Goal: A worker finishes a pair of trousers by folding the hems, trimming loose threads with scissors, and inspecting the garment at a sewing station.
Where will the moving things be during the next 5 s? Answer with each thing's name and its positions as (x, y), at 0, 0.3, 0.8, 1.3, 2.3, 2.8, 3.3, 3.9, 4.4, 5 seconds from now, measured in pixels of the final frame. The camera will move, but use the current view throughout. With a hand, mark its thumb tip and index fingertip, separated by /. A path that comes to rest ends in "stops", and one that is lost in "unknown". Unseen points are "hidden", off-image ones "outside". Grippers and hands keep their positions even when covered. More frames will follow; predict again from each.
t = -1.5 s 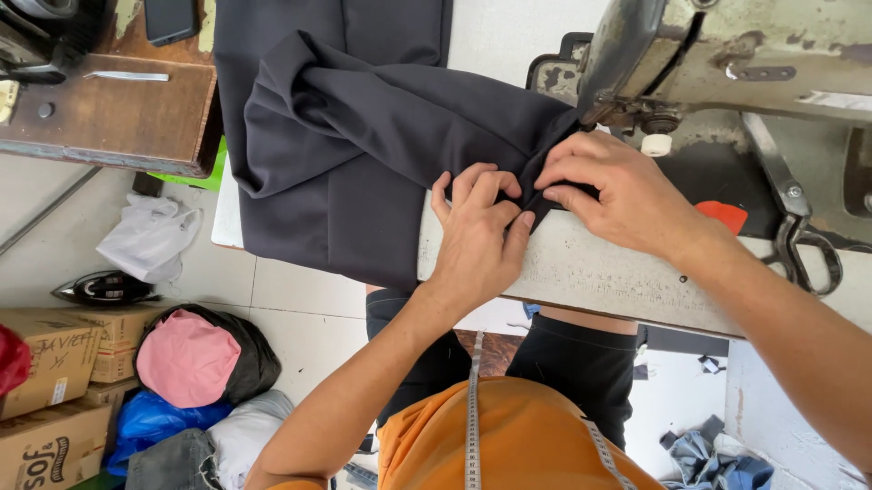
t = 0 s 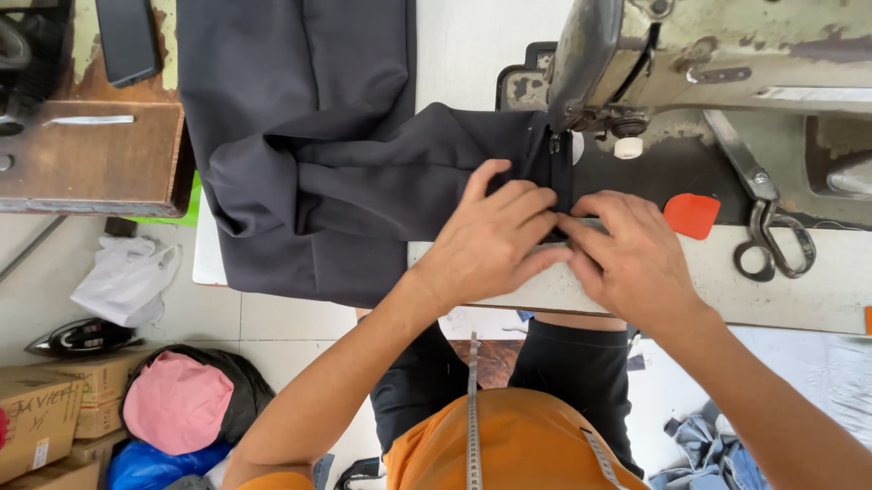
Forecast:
dark grey trousers: (334, 157) (336, 155) (336, 148) (332, 155) (335, 147) (315, 152) (304, 162) (314, 121) (328, 153) (331, 155)
left hand: (575, 251)/(553, 221) (539, 188)/(533, 190) (550, 176)/(540, 175) (531, 207)/(538, 190) (528, 166)/(537, 152) (519, 200)/(522, 175) (513, 226)/(519, 203) (341, 180)/(349, 164) (527, 245)/(524, 249) (555, 195)/(545, 201)
right hand: (567, 242)/(566, 223) (572, 236)/(571, 224) (571, 228)/(568, 226) (562, 243)/(563, 228) (549, 217)/(560, 180) (676, 217)/(651, 206) (749, 224)/(735, 199) (543, 262)/(522, 217) (572, 219)/(555, 193) (563, 246)/(561, 243)

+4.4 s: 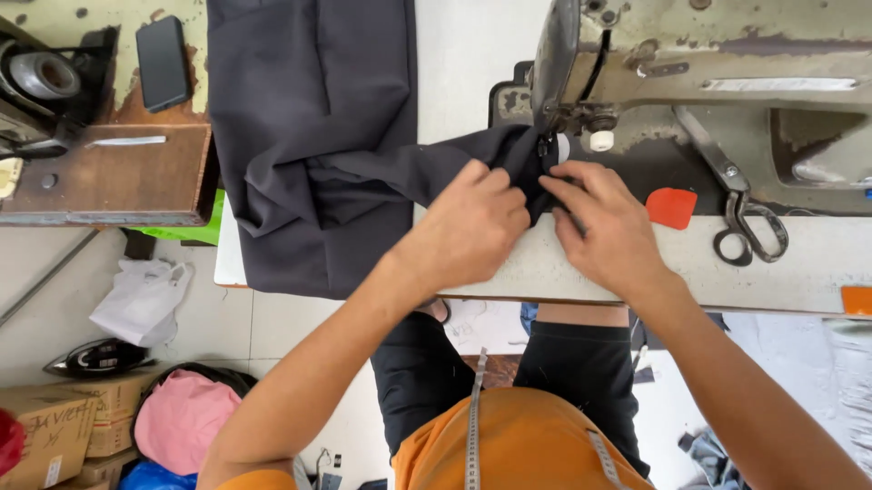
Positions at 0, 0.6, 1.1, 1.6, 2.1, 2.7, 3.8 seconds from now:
left hand: (517, 233)/(515, 238) (543, 192)/(535, 199) (551, 185)/(543, 196) (543, 198)/(528, 194) (548, 183)/(525, 175) (520, 184)/(507, 169) (537, 183)/(535, 173)
right hand: (558, 212)/(541, 189) (551, 236)/(549, 233) (553, 230)/(550, 232) (549, 238)/(548, 239) (549, 216)/(550, 217) (552, 197)/(546, 193) (547, 230)/(550, 230)

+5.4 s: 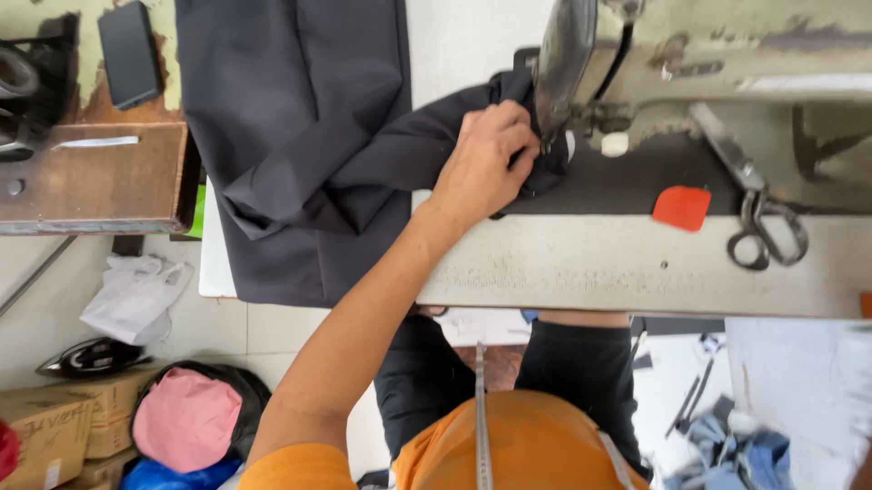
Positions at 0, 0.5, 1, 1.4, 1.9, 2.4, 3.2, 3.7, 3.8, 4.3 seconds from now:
dark grey trousers: (320, 150) (338, 145) (325, 148) (299, 143) (323, 180) (330, 201) (328, 201) (334, 204) (336, 197) (334, 207)
large metal scissors: (749, 181) (749, 181) (749, 181) (749, 181) (719, 135) (688, 275) (559, 338) (615, 291) (613, 287) (685, 342)
left hand: (533, 153)/(529, 156) (528, 147)/(522, 148) (479, 164)/(465, 167) (437, 183)/(441, 198) (444, 259)/(476, 252) (477, 291)/(496, 290) (466, 306)/(476, 305) (495, 324)/(453, 349) (453, 323)/(448, 347) (487, 246)/(485, 241)

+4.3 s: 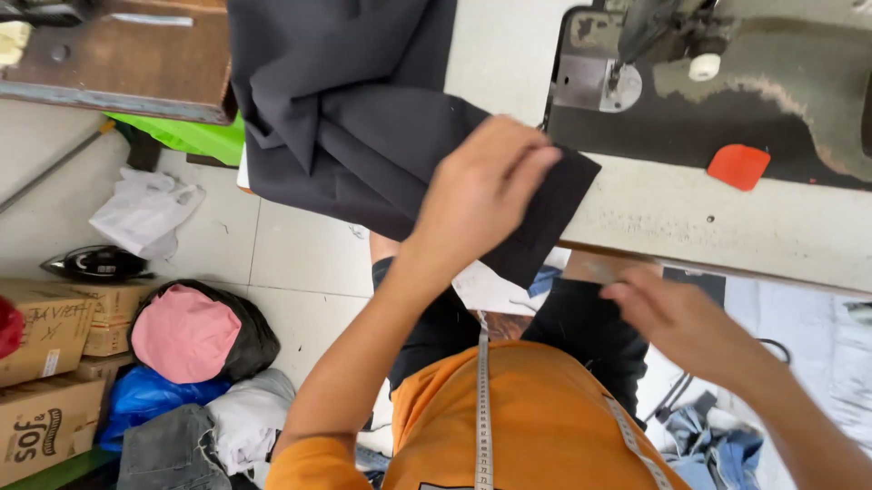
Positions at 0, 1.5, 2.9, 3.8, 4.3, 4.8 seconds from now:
dark grey trousers: (375, 129) (382, 154) (351, 125) (361, 104) (135, 50) (343, 59)
large metal scissors: (702, 316) (749, 247) (728, 193) stops
left hand: (549, 166)/(545, 164) (451, 340)/(455, 340) outside (470, 47)/(467, 15) outside outside
right hand: (613, 293)/(610, 309) (683, 218)/(682, 201) (429, 310)/(416, 289) (506, 185)/(492, 179) unknown

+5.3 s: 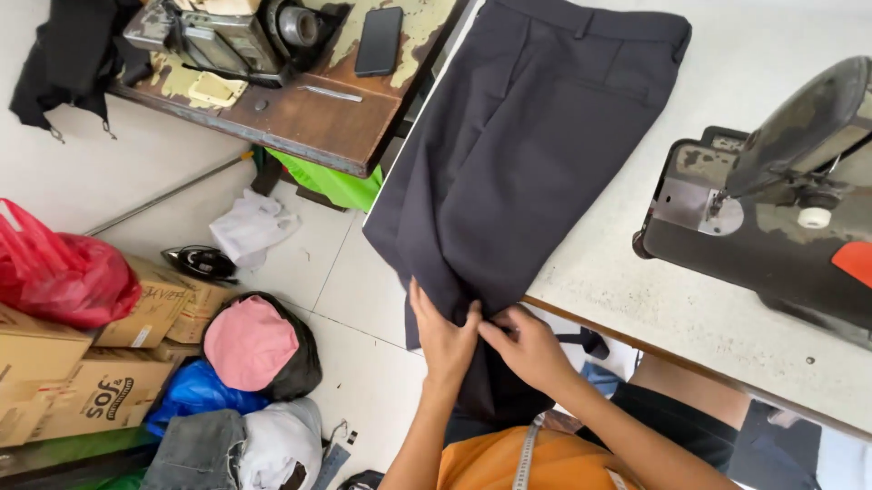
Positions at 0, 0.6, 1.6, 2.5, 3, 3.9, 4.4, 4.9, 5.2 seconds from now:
dark grey trousers: (518, 170) (522, 190) (550, 156) (524, 175) stops
large metal scissors: (824, 324) (824, 324) (866, 332) (739, 283) outside outside stops
yellow and white measuring tape: (526, 453) (526, 453) (526, 453) (526, 453) (526, 453) (533, 457) (571, 389) (606, 385) (616, 415)
left hand: (464, 305)/(421, 272) (374, 219)/(396, 218) (584, 152)/(584, 141) (643, 290)/(629, 206) (616, 249)/(617, 250) (572, 407)/(557, 418) (571, 355)/(588, 362) (607, 327)/(599, 345) (676, 311)/(661, 297)
right hand: (489, 327)/(503, 329) (621, 216)/(623, 181) (806, 310)/(851, 270) (663, 281)/(682, 282) (824, 310)/(814, 289) (688, 404)/(673, 414) (600, 409)/(576, 428) (629, 422)/(629, 392) (683, 334)/(678, 311)

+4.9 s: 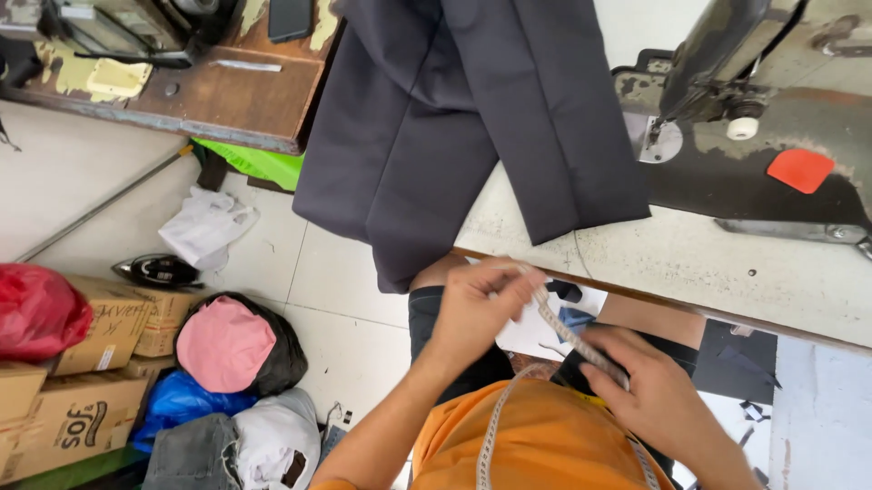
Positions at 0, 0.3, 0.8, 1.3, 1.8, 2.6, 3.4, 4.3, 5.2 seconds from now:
dark grey trousers: (456, 129) (456, 129) (451, 137) (457, 142) (457, 148) (443, 118) (442, 137) (452, 132) (434, 119)
orange tailor's chalk: (800, 169) (800, 169) (800, 169) (800, 169) (800, 169) (803, 160) (557, 192) (773, 168) (773, 168)
yellow and white measuring tape: (565, 333) (579, 353) (596, 244) (547, 252) (557, 249) (570, 220) (543, 225) (549, 241) (623, 242)
left hand: (545, 279)/(540, 298) (606, 253)/(593, 240) (548, 239)/(548, 233) (543, 238)/(539, 229) (537, 234)/(553, 226) (547, 238)/(564, 227) (539, 239)/(552, 225) (540, 242)/(552, 234) outside
right hand: (582, 368)/(581, 338) (619, 275)/(613, 252) (590, 179)/(579, 181) (575, 249)/(560, 257) (571, 281)/(557, 294) (784, 161)/(844, 162) (557, 194)/(545, 191) (581, 261)/(595, 232) (590, 219)/(588, 235)

